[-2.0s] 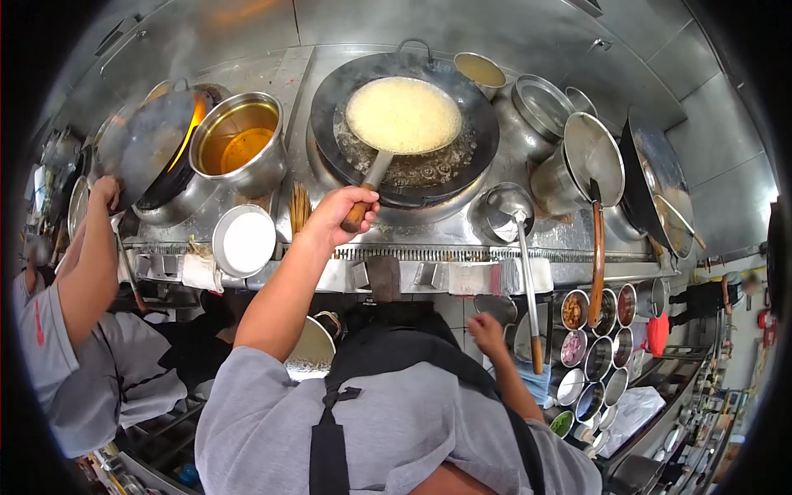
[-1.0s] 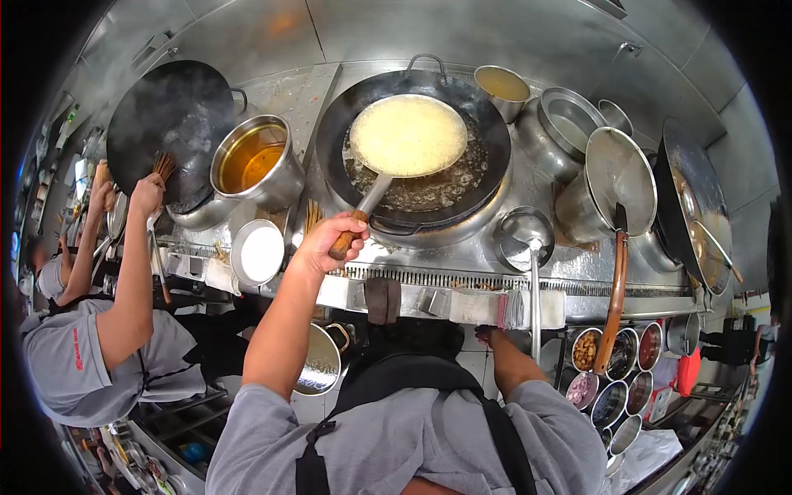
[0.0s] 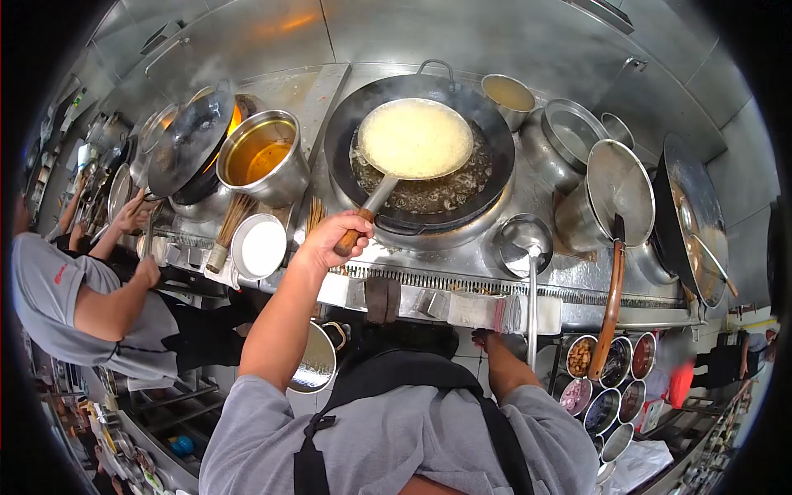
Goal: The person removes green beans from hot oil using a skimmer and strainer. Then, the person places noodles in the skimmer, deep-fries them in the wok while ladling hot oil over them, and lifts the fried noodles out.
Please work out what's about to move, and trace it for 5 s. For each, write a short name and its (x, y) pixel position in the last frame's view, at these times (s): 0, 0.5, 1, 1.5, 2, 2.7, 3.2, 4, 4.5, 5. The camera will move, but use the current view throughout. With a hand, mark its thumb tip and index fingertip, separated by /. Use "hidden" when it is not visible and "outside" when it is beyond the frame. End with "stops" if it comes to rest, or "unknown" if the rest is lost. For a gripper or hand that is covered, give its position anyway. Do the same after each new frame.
wooden-handled metal skimmer with noodles: (412, 144) (412, 143) (408, 143) (402, 149) (392, 149) (380, 153) (386, 156) (387, 155) (392, 155) (394, 155)
long steel ladle with wooden grip: (533, 273) (533, 273) (533, 273) (535, 277) (572, 230) (439, 123) (438, 129) (436, 138) (439, 163) (450, 169)
right hand: (476, 329)/(470, 328) (478, 326)/(471, 325) (466, 340)/(466, 339) (529, 366)/(549, 351) (521, 355)/(530, 344) (467, 222)/(473, 189) (474, 231)/(478, 198) (487, 245)/(485, 206) (505, 263)/(497, 226) (518, 269)/(510, 233)

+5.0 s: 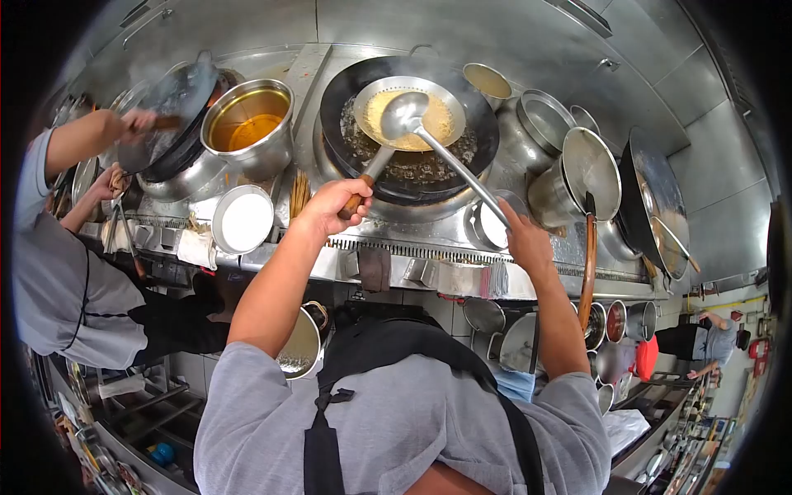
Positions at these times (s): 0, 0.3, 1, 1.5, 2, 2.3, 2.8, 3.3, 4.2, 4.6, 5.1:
long steel ladle with wooden grip: (436, 146) (423, 132) (447, 130) (417, 161) (445, 132) (502, 113) (471, 125) (489, 121) (464, 145) (479, 146) (488, 138)
right hand: (510, 234)/(503, 200) (494, 217)/(487, 184) (505, 232)/(506, 199) (464, 277)/(465, 242) (482, 250)/(488, 214) (592, 221)/(581, 171) (560, 174)/(537, 139) (590, 162)/(567, 139) (558, 211)/(545, 185) (567, 207)/(553, 181) (584, 201)/(571, 168)

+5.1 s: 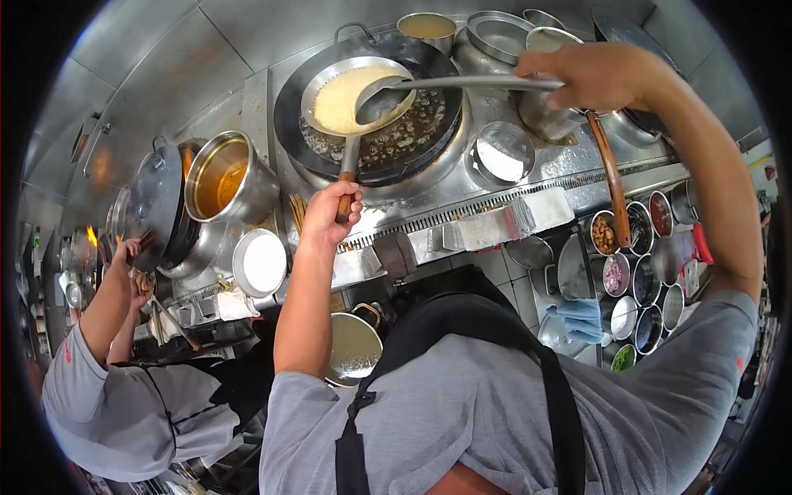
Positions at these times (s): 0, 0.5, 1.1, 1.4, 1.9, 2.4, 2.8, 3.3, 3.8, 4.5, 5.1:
wooden-handled metal skimmer with noodles: (355, 101) (356, 104) (352, 102) (345, 103) (346, 104) (352, 103) (356, 97) (356, 102) (348, 106) (338, 110) (332, 113)
long steel ladle with wooden grip: (443, 82) (441, 80) (446, 73) (449, 68) (449, 68) (506, 33) (517, 53) (525, 77) (515, 142) (524, 182) (447, 60)
right hand: (557, 104)/(526, 74) (551, 89)/(523, 68) (500, 162)/(504, 135) (516, 173)/(519, 139) (542, 135)/(524, 105) (528, 97)/(535, 80) (520, 60)/(523, 67) (529, 111)/(532, 120) (527, 212)/(524, 203) (537, 280)/(546, 252) (485, 171)/(490, 131)

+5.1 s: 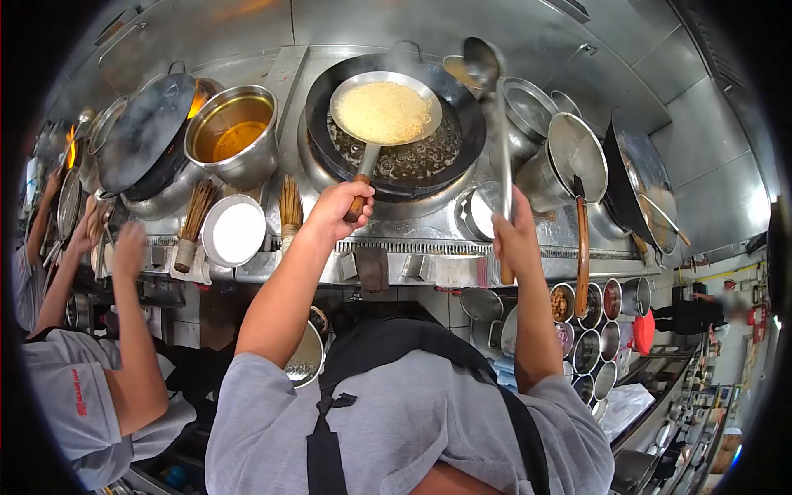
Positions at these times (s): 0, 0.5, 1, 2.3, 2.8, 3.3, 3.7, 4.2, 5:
wooden-handled metal skimmer with noodles: (384, 115) (382, 115) (381, 116) (374, 117) (380, 119) (382, 119) (389, 118) (401, 116) (400, 118)
long steel ladle with wooden grip: (501, 116) (431, 123) (434, 133) (405, 113) (404, 109) (398, 118) (406, 129) (458, 116) (446, 127)
right hand: (496, 219)/(509, 188) (450, 203)/(460, 173) (448, 228)/(459, 197) (470, 189)/(464, 153) (474, 185)/(463, 149) (484, 192)/(470, 160) (500, 200)/(480, 173) (508, 226)/(509, 189) (500, 230)/(495, 196)

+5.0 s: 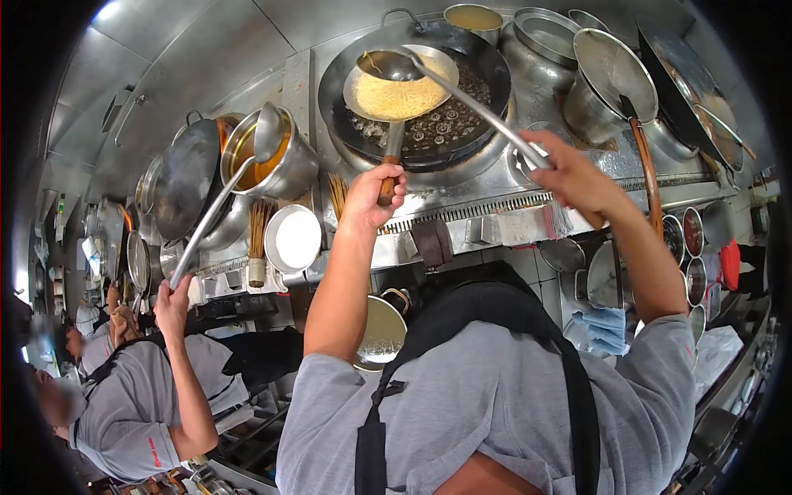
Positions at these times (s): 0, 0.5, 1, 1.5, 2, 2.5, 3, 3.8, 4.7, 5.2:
long steel ladle with wooden grip: (442, 84) (495, 47) (456, 83) (461, 76) (475, 82) (470, 94) (447, 41) (449, 83) (441, 52) (412, 73)
right hand: (537, 179)/(524, 141) (577, 138)/(566, 101) (587, 169)/(565, 128) (576, 147)/(554, 106) (586, 128)/(563, 98) (580, 143)/(559, 112) (519, 116)/(515, 85) (489, 178)/(495, 147) (501, 141)/(498, 106) (498, 136)/(477, 106)

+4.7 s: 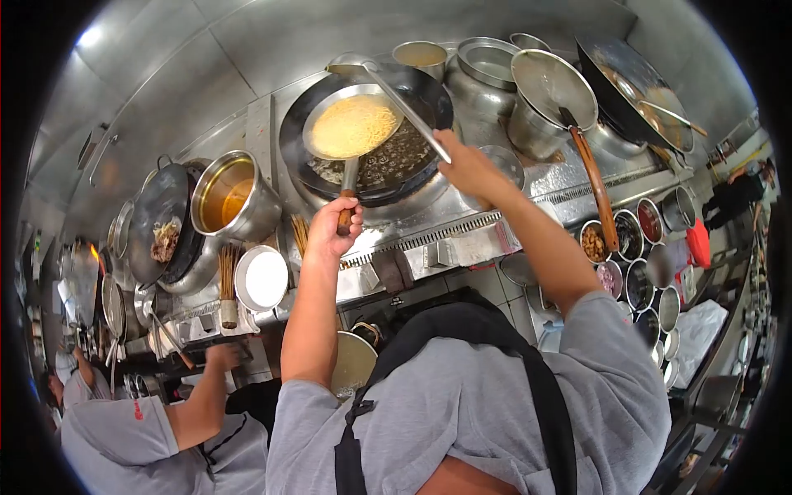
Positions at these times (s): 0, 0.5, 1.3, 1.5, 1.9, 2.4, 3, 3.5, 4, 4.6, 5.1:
long steel ladle with wooden grip: (387, 90) (365, 112) (372, 127) (392, 136) (405, 103) (397, 132) (509, 159) (513, 177) stops
left hand: (353, 199)/(353, 201) (353, 200)/(351, 203) (353, 201)/(351, 202) (352, 201)/(350, 202) (354, 200)/(352, 201) (355, 201)/(353, 201) (358, 198)/(354, 201) (355, 197)/(354, 211) (391, 350)/(391, 355) (405, 438)/(401, 439) (428, 432)/(421, 432)
right hand: (443, 165)/(439, 134) (441, 162)/(420, 136) (479, 163)/(444, 146) (504, 173)/(471, 157) (497, 193)/(482, 154) (465, 219)/(456, 183) (534, 236)/(537, 210) (518, 316)/(515, 297) (529, 392)/(528, 390) (524, 395)/(524, 392) (536, 390)/(535, 384)

